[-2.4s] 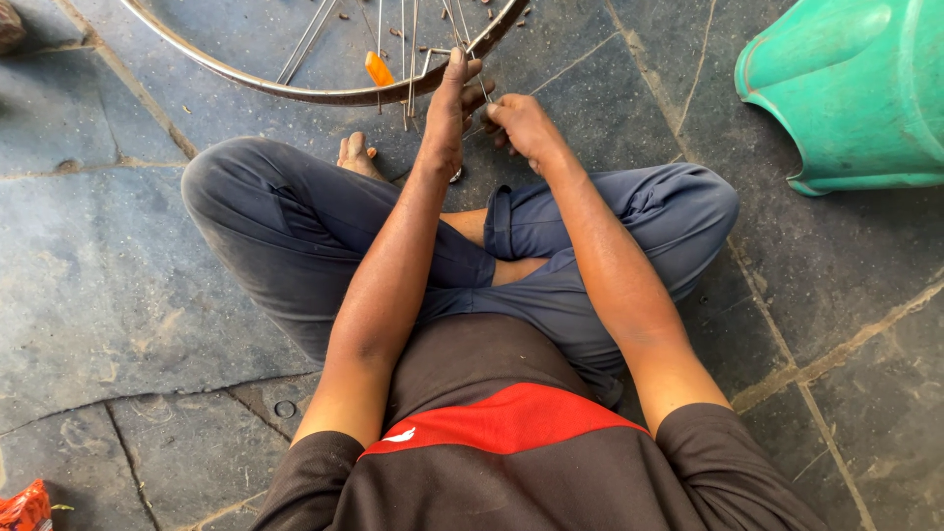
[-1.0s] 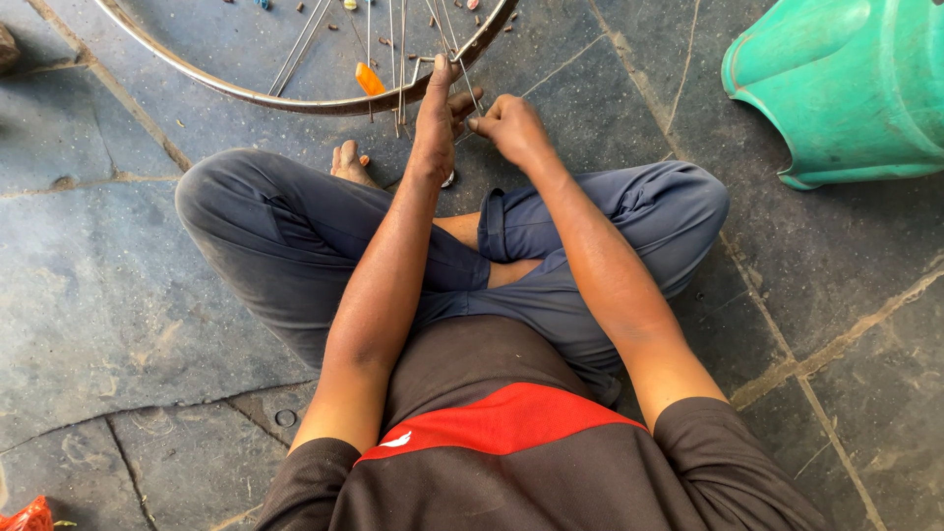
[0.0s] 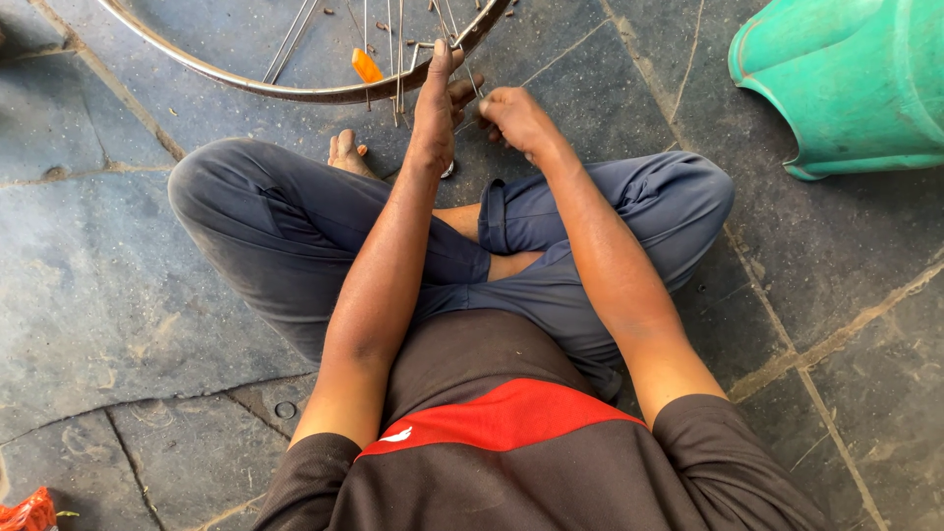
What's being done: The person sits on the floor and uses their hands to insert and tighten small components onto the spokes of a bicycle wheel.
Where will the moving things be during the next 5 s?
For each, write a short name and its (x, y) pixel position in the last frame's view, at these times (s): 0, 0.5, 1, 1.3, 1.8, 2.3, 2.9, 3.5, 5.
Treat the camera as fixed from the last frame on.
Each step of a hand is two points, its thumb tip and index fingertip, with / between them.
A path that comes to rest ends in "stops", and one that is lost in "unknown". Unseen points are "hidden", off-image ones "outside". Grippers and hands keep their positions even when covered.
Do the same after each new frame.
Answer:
bicycle wheel with loose spokes: (310, 35) (313, 38) (326, 40) (326, 40) (318, 18) (302, 9) (334, 20) (328, 38) (328, 26)
ring-shaped metal spoke wrench: (447, 168) (447, 168) (447, 168) (447, 168) hidden hidden hidden (471, 141) (483, 95)
left hand: (439, 61)/(452, 56) (433, 61)/(452, 62) (493, 95)/(469, 85) (375, 30)/(342, 2) (379, 67)/(351, 51) (390, 84)/(358, 99) (429, 127)/(416, 87) (416, 77)/(394, 66) (413, 82)/(406, 61)
right hand: (473, 110)/(483, 118) (505, 76)/(511, 84) (511, 73)/(515, 86) (469, 156)/(477, 144) (423, 186)/(425, 159) (433, 182)/(432, 171) (447, 178)/(442, 167) (457, 119)/(461, 129) (489, 89)/(483, 77)

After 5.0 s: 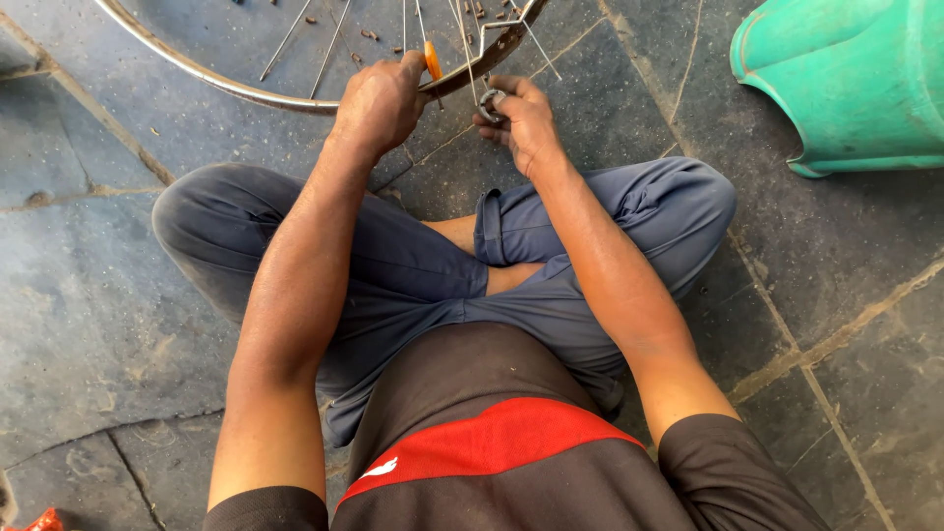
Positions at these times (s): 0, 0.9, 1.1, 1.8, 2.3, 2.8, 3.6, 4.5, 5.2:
ring-shaped metal spoke wrench: (493, 105) (473, 108) (472, 115) (478, 108) (479, 113) (481, 102) (463, 117) (467, 99) (472, 105)
right hand: (499, 94)/(492, 81) (482, 110)/(469, 93) (477, 117)/(465, 104) (483, 102)/(479, 90) (485, 112)/(478, 93) (485, 114)/(480, 85) (476, 99)/(459, 112) (470, 100)/(469, 85) (481, 99)/(476, 88)

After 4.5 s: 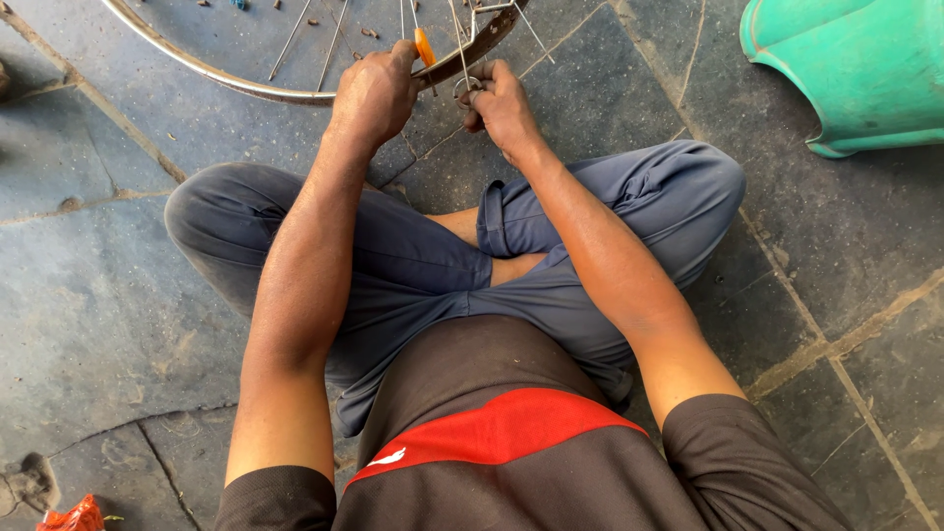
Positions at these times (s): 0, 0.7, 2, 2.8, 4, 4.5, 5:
right hand: (472, 92)/(471, 77) (484, 91)/(479, 80) (482, 95)/(473, 83) (486, 87)/(475, 83) (494, 69)/(474, 65) (487, 67)/(470, 69) (468, 80)/(473, 71)

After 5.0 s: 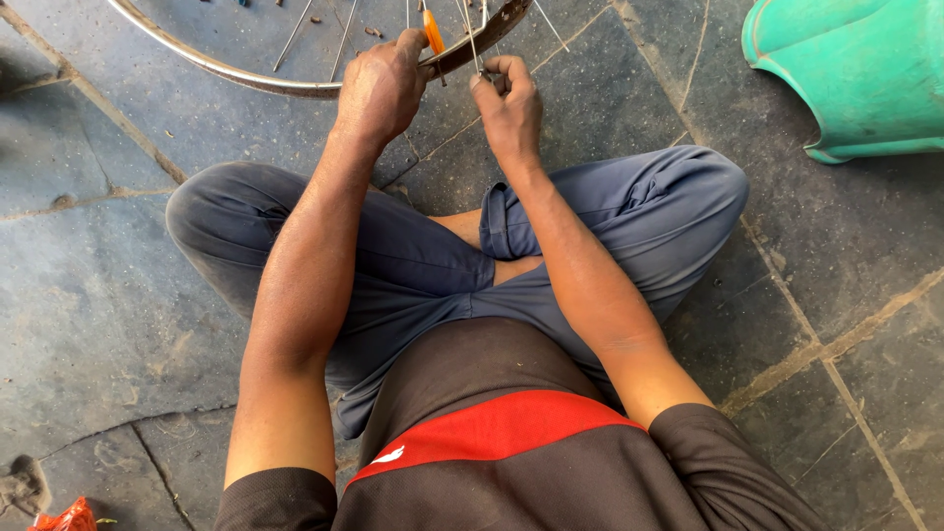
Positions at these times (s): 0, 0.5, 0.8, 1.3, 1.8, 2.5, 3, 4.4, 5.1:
bicycle wheel with loose spokes: (325, 32) (319, 33) (322, 37) (320, 29) (314, 22) outside outside outside outside
ring-shaped metal spoke wrench: (488, 81) (476, 85) (487, 93) (480, 82) (479, 85) (484, 81) (481, 84) (484, 70) (471, 66)
left hand: (425, 66)/(416, 41) (424, 65)/(415, 43) (423, 67)/(416, 43) (422, 65)/(416, 42) (422, 67)/(415, 41) (455, 71)/(448, 32) (470, 92)/(479, 105) (464, 54)/(474, 79) (452, 51)/(494, 47)
right hand: (476, 79)/(481, 70) (498, 79)/(476, 66) (499, 83)/(485, 70) (493, 82)/(486, 65) (486, 84)/(481, 76) (486, 82)/(496, 67) (487, 88)/(496, 73) (518, 57)/(475, 100) (483, 61)/(472, 83)

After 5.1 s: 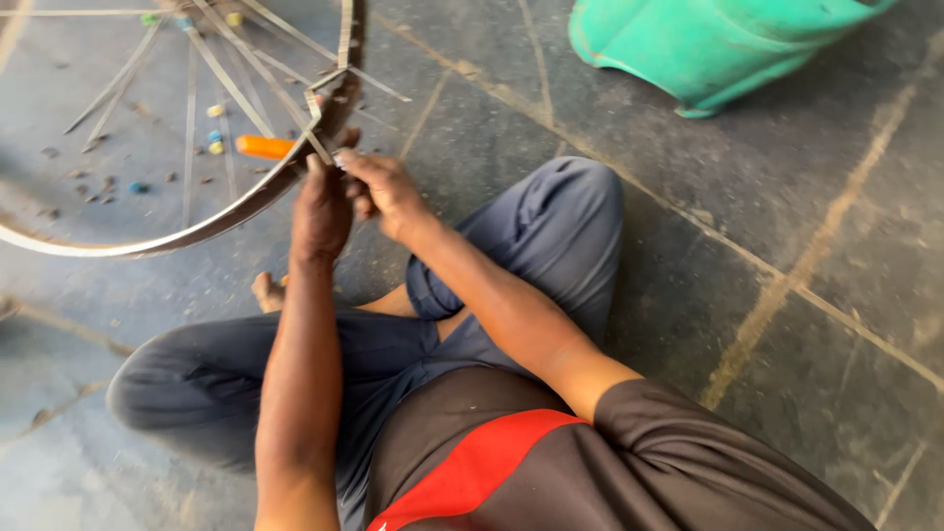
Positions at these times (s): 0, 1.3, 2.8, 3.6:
bicycle wheel with loose spokes: (170, 111) (167, 153) stops
right hand: (348, 152)/(349, 172) (375, 143)/(349, 185) (348, 159)/(354, 175) (329, 165)/(352, 169)

